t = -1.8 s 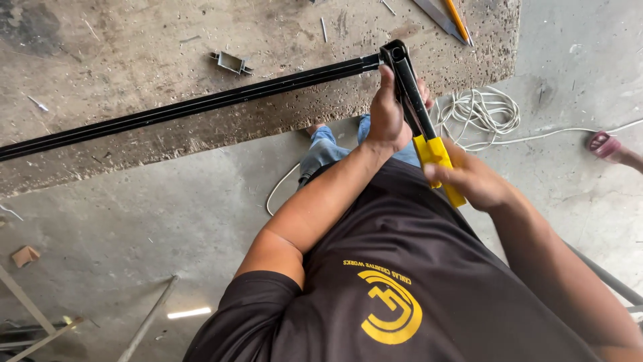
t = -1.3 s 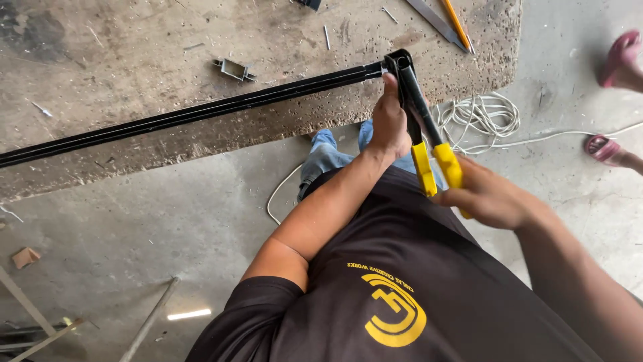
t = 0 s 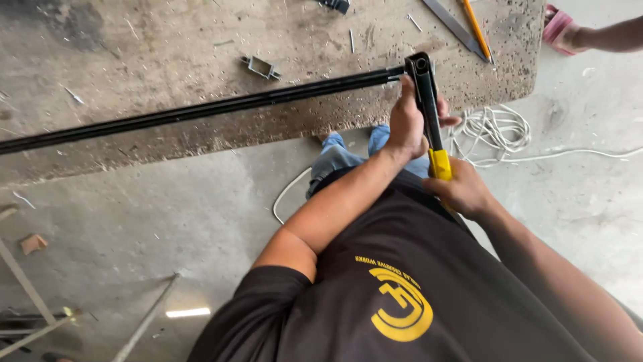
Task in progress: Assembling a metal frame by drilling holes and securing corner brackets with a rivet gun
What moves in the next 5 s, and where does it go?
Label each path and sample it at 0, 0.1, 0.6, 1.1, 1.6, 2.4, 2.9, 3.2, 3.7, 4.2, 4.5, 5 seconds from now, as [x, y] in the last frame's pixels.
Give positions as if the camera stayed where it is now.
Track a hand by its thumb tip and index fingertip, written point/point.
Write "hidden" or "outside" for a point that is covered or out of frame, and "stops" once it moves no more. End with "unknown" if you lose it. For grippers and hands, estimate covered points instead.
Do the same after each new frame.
rivet gun with yellow handles: [432, 129] [438, 127] [597, 108] outside hidden hidden hidden hidden hidden hidden hidden hidden
long black aluminium profile: [201, 110] [201, 110] [201, 110] [201, 110] [219, 105] [212, 108] [216, 106] [217, 104] [239, 99] stops
silver corner bracket: [399, 72] [399, 72] [399, 72] [399, 72] [411, 68] stops
left hand: [406, 77]/[440, 98] [409, 76]/[442, 99] [573, 72]/[598, 42] [388, 149]/[381, 137] [400, 82]/[399, 60] [402, 78]/[402, 64] [400, 80]/[398, 61] [399, 75]/[399, 61] [395, 72]/[397, 61] stops
right hand: [424, 186]/[434, 180] [430, 187]/[440, 178] [556, 183]/[577, 120] [491, 12]/outside [420, 76]/[425, 58] [418, 73]/[426, 60] [428, 79]/[442, 48] [422, 79]/[431, 55] [419, 66]/[423, 57] [421, 64]/[424, 58] [415, 74]/[425, 51] [423, 73]/[427, 54]

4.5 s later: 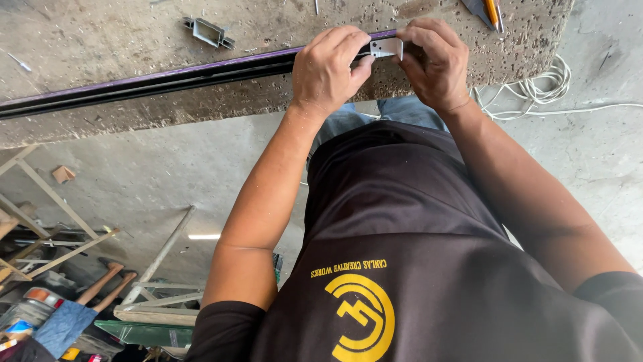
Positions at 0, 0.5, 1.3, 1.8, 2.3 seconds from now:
right hand: [388, 56]/[401, 27] [400, 54]/[402, 33] [402, 41]/[400, 37] [395, 58]/[404, 24] [400, 52]/[402, 27]

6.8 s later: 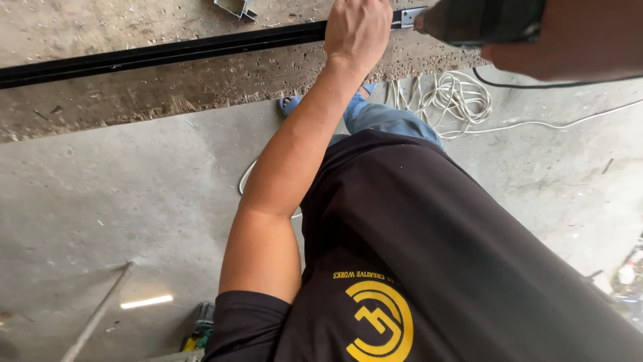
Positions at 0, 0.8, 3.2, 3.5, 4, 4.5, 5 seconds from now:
long black aluminium profile: [191, 49] [197, 67] [156, 43] [156, 43] [156, 43] [156, 43] [185, 35]
dark green electric drill: [482, 20] [469, 49] hidden hidden hidden hidden hidden
short black profile offcut: hidden hidden outside outside outside outside [440, 5]
left hand: [369, 8]/[376, 15] [362, 25]/[369, 33] outside outside outside [378, 10]/outside [449, 5]/outside
right hand: [501, 60]/[497, 19] [481, 83]/[472, 16] outside outside unknown

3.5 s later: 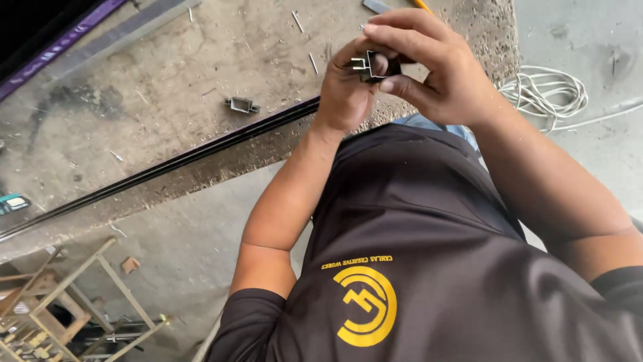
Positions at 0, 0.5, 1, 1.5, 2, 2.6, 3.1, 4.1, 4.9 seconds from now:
long black aluminium profile: [196, 154] [196, 154] [196, 154] [217, 143] [224, 138] [230, 135] [233, 136] [236, 134] [226, 140]
short black profile offcut: [376, 66] [382, 56] [385, 74] [372, 83] [374, 76] [378, 77] [377, 83] [370, 86] [378, 87]
left hand: [383, 65]/[382, 43] [359, 83]/[364, 55] [324, 107]/[324, 96] [378, 90]/[365, 84] [359, 87]/[355, 84] [372, 94]/[357, 55] [362, 83]/[359, 58] [365, 75]/[361, 63] [363, 85]/[357, 65]

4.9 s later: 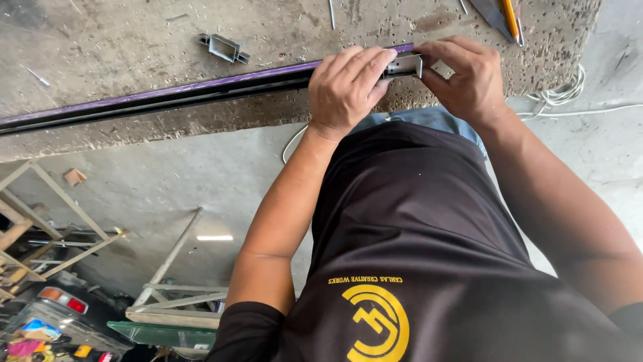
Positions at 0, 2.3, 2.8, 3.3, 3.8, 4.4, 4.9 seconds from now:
rivet gun with yellow handles: hidden [523, 162] [464, 208] [517, 242] [469, 188] [414, 161] [408, 152]
long black aluminium profile: [201, 94] [140, 112] stops
short black profile offcut: [400, 66] outside outside outside hidden hidden hidden
blind rivet: hidden hidden [368, 226] outside hidden hidden hidden
left hand: [387, 71]/[390, 50] outside [354, 232]/[382, 184] outside [416, 116]/[434, 83] [374, 129]/[405, 146] [370, 110]/[402, 117]
right hand: [419, 64]/[415, 47] [498, 202]/[508, 201] [411, 213]/[424, 196] [445, 250]/[444, 235] [466, 258]/[460, 198] [424, 212]/[413, 160] [409, 217]/[410, 197]

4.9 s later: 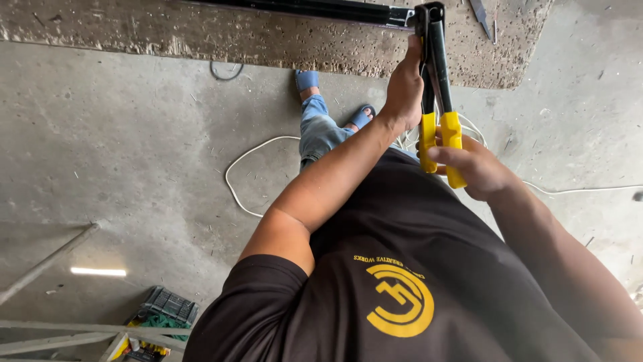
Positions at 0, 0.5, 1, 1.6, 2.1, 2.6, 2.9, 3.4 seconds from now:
rivet gun with yellow handles: [437, 88] [435, 82] [448, 73] [433, 83] [440, 91] [446, 76] [442, 91] [431, 67]
left hand: [410, 41]/[430, 62] [414, 36]/[440, 63] [410, 37]/[437, 65] [416, 32]/[442, 60] [415, 34]/[442, 55] [409, 37]/[436, 63] [414, 39]/[437, 66] [465, 90]/[446, 80]
right hand: [431, 153]/[425, 144] [433, 141]/[428, 142] [525, 126]/[484, 143] [430, 156]/[449, 153] [427, 152]/[425, 135] [550, 104]/[484, 113] [440, 155]/[435, 134] [424, 144]/[428, 145]

